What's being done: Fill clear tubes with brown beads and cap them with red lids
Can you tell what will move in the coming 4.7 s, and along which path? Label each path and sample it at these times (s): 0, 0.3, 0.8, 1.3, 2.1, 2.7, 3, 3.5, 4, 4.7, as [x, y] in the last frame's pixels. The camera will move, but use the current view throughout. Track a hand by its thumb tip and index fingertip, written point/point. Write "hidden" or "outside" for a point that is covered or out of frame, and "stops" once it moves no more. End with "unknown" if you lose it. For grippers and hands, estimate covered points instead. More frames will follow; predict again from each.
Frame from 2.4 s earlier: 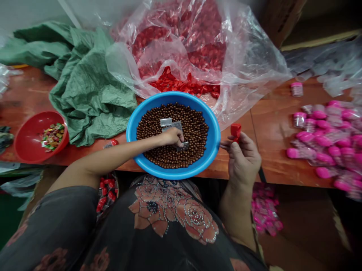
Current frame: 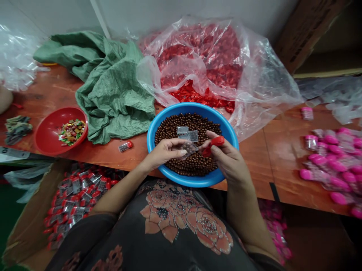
clear plastic tube: [190, 150] [189, 150] [187, 155] [189, 152] [185, 161] [186, 156] [184, 157] [184, 160] [127, 145] [121, 145]
red lid: [207, 151] [207, 145] [196, 154] [192, 143] [190, 156] [189, 151] [189, 149] [185, 154] [130, 140] [125, 140]
left hand: [189, 153]/[192, 143] [188, 154]/[192, 145] [190, 159]/[195, 152] [192, 150]/[189, 146] [191, 146]/[196, 146] [190, 146]/[188, 137] [181, 136]/[191, 141] [182, 143]/[183, 134] [134, 138]/[135, 139] [168, 126]/[168, 127]
right hand: [211, 146]/[207, 134] [209, 146]/[199, 140] [197, 152]/[185, 145] [183, 162]/[189, 139] [193, 170]/[192, 145] [181, 165]/[185, 143] [178, 166]/[185, 143] [176, 167]/[183, 152] [214, 135]/[221, 118] [211, 108]/[211, 107]

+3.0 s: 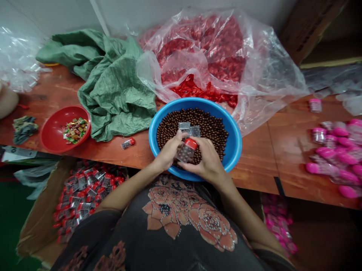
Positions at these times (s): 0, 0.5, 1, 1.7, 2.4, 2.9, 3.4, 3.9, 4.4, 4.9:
clear plastic tube: [186, 152] [186, 154] [129, 141] [123, 142] stops
clear plastic tube: [195, 131] [195, 131] [195, 131] [195, 131] [196, 135] [205, 142] [211, 141] [219, 139] [201, 137] [197, 139]
red lid: [191, 143] [187, 148] [132, 136] [127, 137] stops
red lid: hidden hidden hidden hidden [249, 119] [252, 156] [256, 152] [243, 134] [208, 132] [202, 133]
left hand: [183, 131]/[193, 136] [184, 137]/[185, 129] [136, 134]/[137, 135] [170, 121]/[170, 123] [199, 143]/[196, 135] [208, 144]/[206, 142] [209, 147]/[209, 141] [212, 144]/[214, 136] [200, 141]/[205, 131] [197, 144]/[198, 133]
right hand: [181, 160]/[187, 138] [178, 161]/[185, 146] [216, 129]/[224, 111] [213, 103]/[213, 102] [243, 121]/[246, 116] [265, 151]/[251, 145] [254, 152]/[259, 145] [238, 140]/[244, 127] [206, 142]/[209, 124] [195, 147]/[203, 125]

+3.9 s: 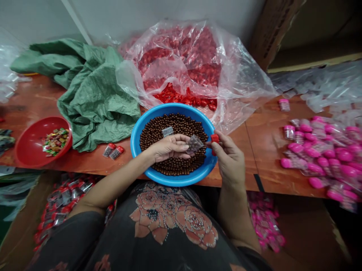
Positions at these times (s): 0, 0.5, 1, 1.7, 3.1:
clear plastic tube: [195, 144] [178, 143] [175, 145] [171, 158] [169, 159]
red lid: [215, 139] [186, 138] [182, 139] [175, 150] [172, 151]
left hand: [189, 149]/[190, 141] [177, 147]/[181, 137] [174, 150]/[176, 139] [170, 138]/[179, 150] [169, 141]/[179, 140]
right hand: [212, 144]/[216, 131] [182, 148]/[182, 131] [173, 153]/[176, 132] [165, 164]/[165, 145] [163, 168]/[166, 148]

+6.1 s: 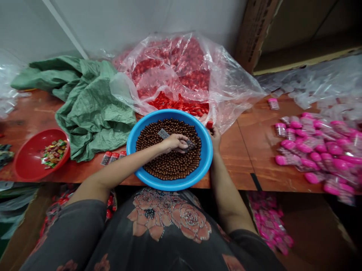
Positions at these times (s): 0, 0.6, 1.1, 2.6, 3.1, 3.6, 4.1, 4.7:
clear plastic tube: [189, 145] [179, 140] [179, 136] [173, 140] [173, 149] [167, 150] [166, 153] [166, 149]
red lid: hidden [213, 125] [222, 117] [218, 117] [184, 135] [178, 139] [168, 145] [167, 141]
left hand: [188, 148]/[189, 141] [179, 143]/[183, 136] [183, 144]/[185, 134] [170, 137]/[183, 134] [173, 153]/[180, 144] [164, 151]/[174, 145] [166, 155]/[174, 148] [163, 142]/[170, 143]

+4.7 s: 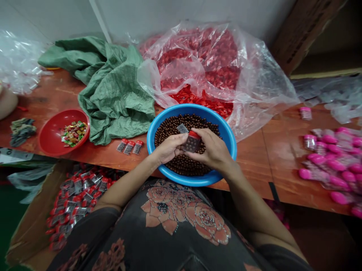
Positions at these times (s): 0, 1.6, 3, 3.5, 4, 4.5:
clear plastic tube: [192, 143] [176, 138] [176, 139] [177, 142] [180, 145] [183, 148]
red lid: [194, 135] [177, 128] [178, 130] [179, 133] [182, 135] [186, 138]
red lid: hidden [191, 127] [193, 130] [193, 132] [197, 137] [202, 136]
left hand: [190, 135]/[197, 138] [169, 118]/[190, 120] [175, 121]/[195, 121] [179, 126]/[193, 121] [179, 127]/[199, 127] [185, 131]/[201, 129]
right hand: [186, 152]/[189, 130] [195, 151]/[192, 152] unknown

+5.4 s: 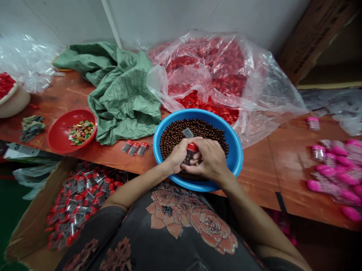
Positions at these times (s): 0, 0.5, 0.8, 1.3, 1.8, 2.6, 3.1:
clear plastic tube: [189, 155] [194, 153] [191, 153] [190, 163] hidden hidden hidden
red lid: [192, 147] [196, 144] [195, 147] [191, 155] hidden hidden hidden
left hand: [192, 139]/[206, 140] [196, 146]/[197, 134] [198, 153]/[196, 134] [197, 164]/[198, 145] [144, 146]/[142, 144] [103, 155]/[95, 143] [140, 113]/[138, 113]
right hand: [185, 162]/[190, 144] [188, 159]/[195, 139] [188, 161]/[195, 144] [184, 168]/[191, 154] [189, 158]/[195, 134] [249, 119]/[251, 115] [220, 122]/[220, 121]

